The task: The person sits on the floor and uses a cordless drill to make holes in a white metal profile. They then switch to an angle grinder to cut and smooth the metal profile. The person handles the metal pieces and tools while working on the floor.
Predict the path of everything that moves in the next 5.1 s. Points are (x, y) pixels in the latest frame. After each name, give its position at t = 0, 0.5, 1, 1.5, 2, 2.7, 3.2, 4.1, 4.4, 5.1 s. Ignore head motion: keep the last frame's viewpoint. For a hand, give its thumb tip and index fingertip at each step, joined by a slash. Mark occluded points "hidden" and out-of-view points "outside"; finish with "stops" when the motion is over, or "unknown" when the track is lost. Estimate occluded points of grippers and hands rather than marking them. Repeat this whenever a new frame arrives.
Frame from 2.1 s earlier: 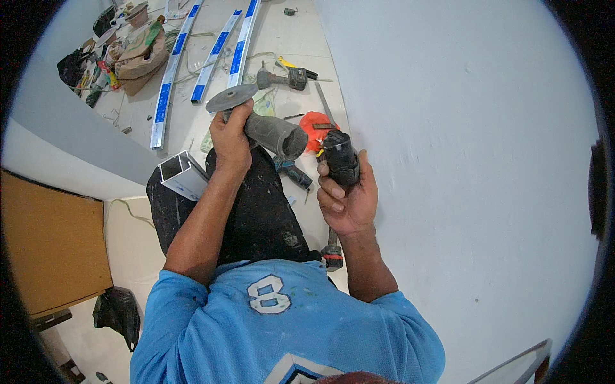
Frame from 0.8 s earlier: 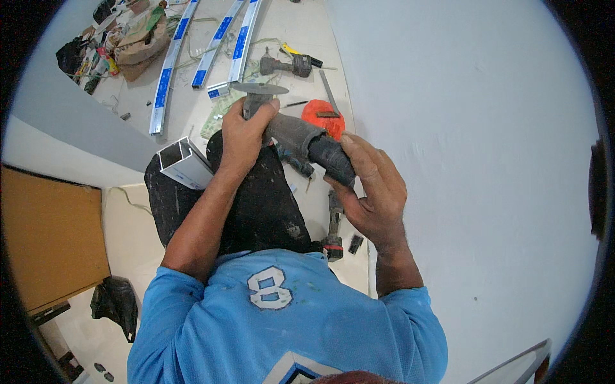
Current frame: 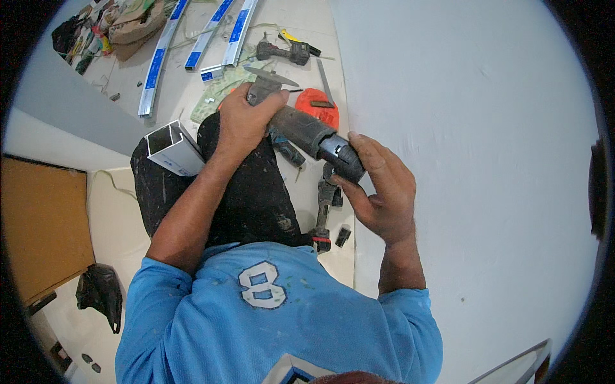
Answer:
small grey cordless grinder: (288, 117) (293, 119) (293, 121) (290, 130) (281, 142) (258, 141) (249, 121) (253, 126) (256, 124) (259, 123)
small black battery pack: (343, 158) (336, 154) (332, 158) (327, 171) (329, 189) (298, 193) (275, 169) (276, 168) (277, 173) (283, 176)
left hand: (283, 95)/(271, 98) (286, 99)/(273, 101) (288, 99)/(269, 101) (287, 104)/(268, 100) (275, 120)/(266, 98) (254, 119)/(250, 98) (250, 100)/(250, 76) (258, 105)/(263, 93) (263, 100)/(268, 94) (266, 100)/(272, 94)
right hand: (335, 180)/(349, 136) (324, 172)/(339, 120) (316, 171)/(331, 125) (354, 139)/(321, 133) (376, 122)/(312, 140) (282, 200)/(299, 157) (252, 178)/(264, 166) (244, 170)/(252, 174) (250, 187)/(255, 190) (256, 187)/(262, 189)

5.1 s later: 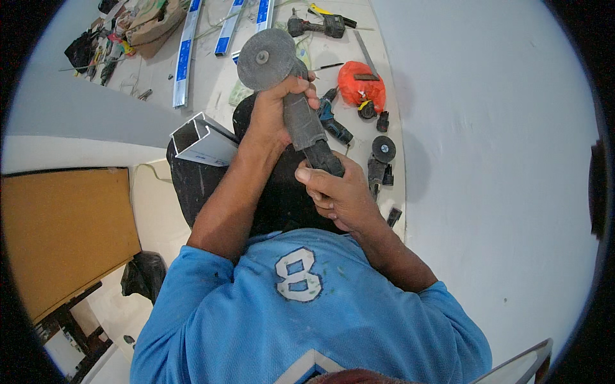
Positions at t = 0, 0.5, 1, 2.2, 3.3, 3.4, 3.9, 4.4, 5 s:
small grey cordless grinder: (296, 104) (298, 104) (293, 105) (306, 107) (394, 76) (409, 70) (400, 80) (408, 99) (393, 77)
small black battery pack: (325, 160) (327, 156) (318, 156) (322, 158) (374, 136) (380, 126) (380, 138) (381, 150) (384, 127)
left hand: (300, 79)/(306, 71) (300, 79)/(306, 70) (299, 82)/(308, 73) (314, 85)/(312, 78) (320, 93)/(324, 89) (306, 87)/(318, 84) (297, 83)/(311, 80) (347, 106)/(352, 101) (380, 152)/(359, 125)
right hand: (296, 175)/(303, 175) (297, 165)/(304, 172) (282, 162)/(294, 162) (345, 122)/(313, 134) (387, 86)/(391, 76) (412, 76)/(398, 69) (429, 67)/(390, 62) (440, 84)/(397, 74) (424, 55)/(394, 52)

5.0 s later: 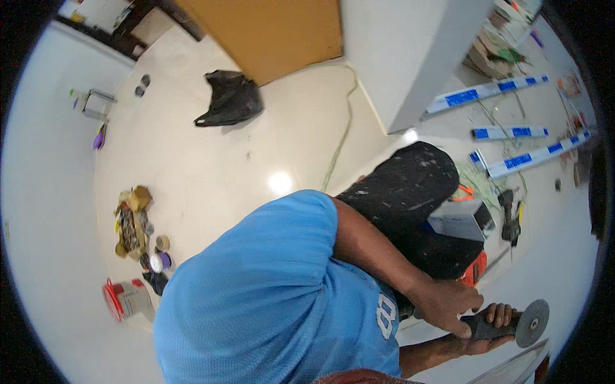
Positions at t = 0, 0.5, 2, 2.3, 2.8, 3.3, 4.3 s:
small grey cordless grinder: (500, 324) (519, 301) (461, 327) (498, 301) (499, 294) (491, 307) (498, 293)
small black battery pack: (468, 327) hidden (401, 344) (442, 330) (455, 304) (451, 313) (352, 335)
left hand: (459, 336)/(466, 310) (477, 314)/(485, 293) (461, 318)/(482, 309) (502, 271)/(504, 273) (496, 276)/(495, 272) (492, 284)/(493, 280) (506, 258)/(504, 257)
right hand: (512, 336)/(512, 316) (523, 316)/(522, 293) (459, 336)/(446, 314) (471, 325)/(460, 297) (457, 292)/(457, 298) (456, 302)/(447, 311) (351, 333)/(346, 342)

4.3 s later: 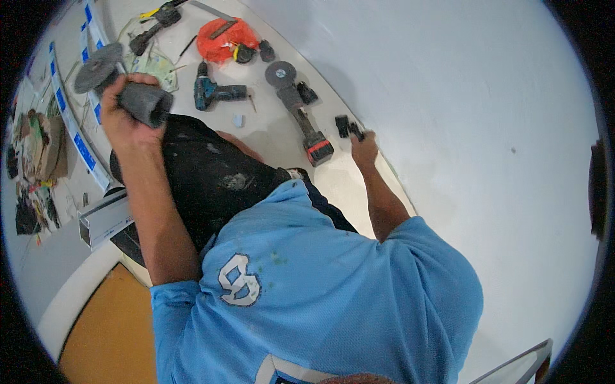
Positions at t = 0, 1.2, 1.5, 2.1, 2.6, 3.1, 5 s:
small grey cordless grinder: (130, 91) (368, 169) (367, 170) (368, 162) hidden hidden hidden
white metal profile: (108, 219) (108, 219) (107, 192) (89, 184) (54, 141) (74, 238) (106, 224)
large angle grinder with red battery: (300, 113) (300, 113) (300, 113) (300, 113) (298, 102) (216, 90) (164, 105)
left hand: (124, 79)/(129, 77) (116, 250)/(82, 239) (129, 175)/(119, 173) (103, 165)/(85, 160) (74, 123)/(56, 113) (86, 151)/(78, 133) (142, 156)/(130, 141)
right hand: (352, 136)/(366, 134) (358, 170)/(359, 175) (342, 164)/(345, 167) (340, 154)/(346, 150) (301, 107)/(303, 110) (252, 102)/(258, 86) (224, 119)/(223, 86)

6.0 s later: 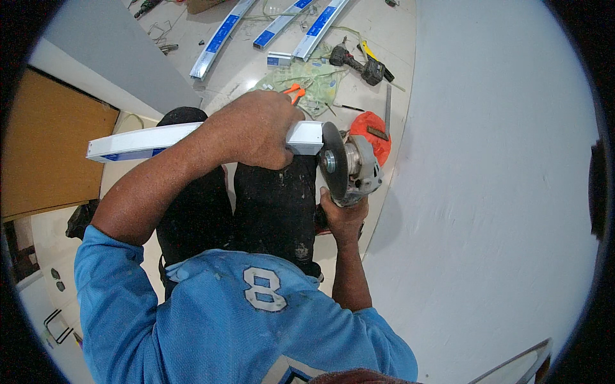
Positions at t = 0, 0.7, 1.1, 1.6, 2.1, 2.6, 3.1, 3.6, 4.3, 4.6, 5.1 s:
white metal profile: (197, 138) (197, 137) (198, 137) (197, 137) (197, 137) (197, 137) (197, 136) (196, 139) (208, 130) (206, 128) (215, 128)
large angle grinder with red battery: (352, 180) (354, 183) (354, 181) (355, 181) (354, 179) (355, 179) (354, 177) (377, 205) (378, 191) stops
left hand: (278, 155)/(285, 130) (283, 151)/(290, 127) (281, 155)/(284, 132) (280, 154)/(286, 133) (281, 153)/(287, 131) (281, 154)/(288, 133) (281, 153)/(286, 130) (275, 158)/(284, 109) (286, 139)/(292, 112) stops
right hand: (323, 190)/(342, 179) (320, 194)/(343, 178) (318, 189)/(347, 173) (318, 187)/(345, 173) (317, 189)/(345, 172) (317, 185)/(345, 170) (318, 185)/(348, 170) (348, 208)/(363, 204) (351, 214)/(368, 202) (344, 211)/(364, 195) (342, 212)/(363, 211)

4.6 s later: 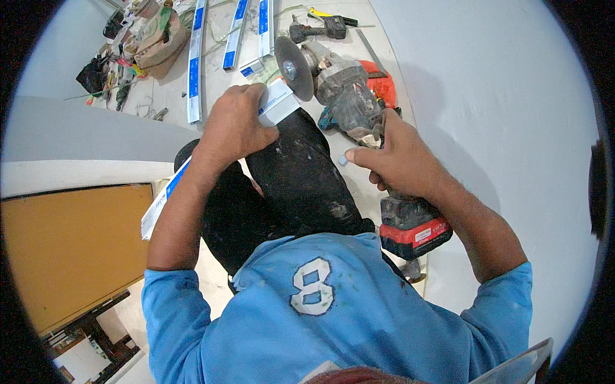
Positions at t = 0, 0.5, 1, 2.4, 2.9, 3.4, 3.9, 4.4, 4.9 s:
right hand: (350, 155)/(368, 131) (345, 156)/(373, 146) (348, 160)/(372, 146) (345, 162)/(374, 152) (350, 160)/(373, 141) (346, 158)/(368, 136) (342, 157)/(363, 137) (342, 160)/(367, 143) (342, 161)/(368, 149)

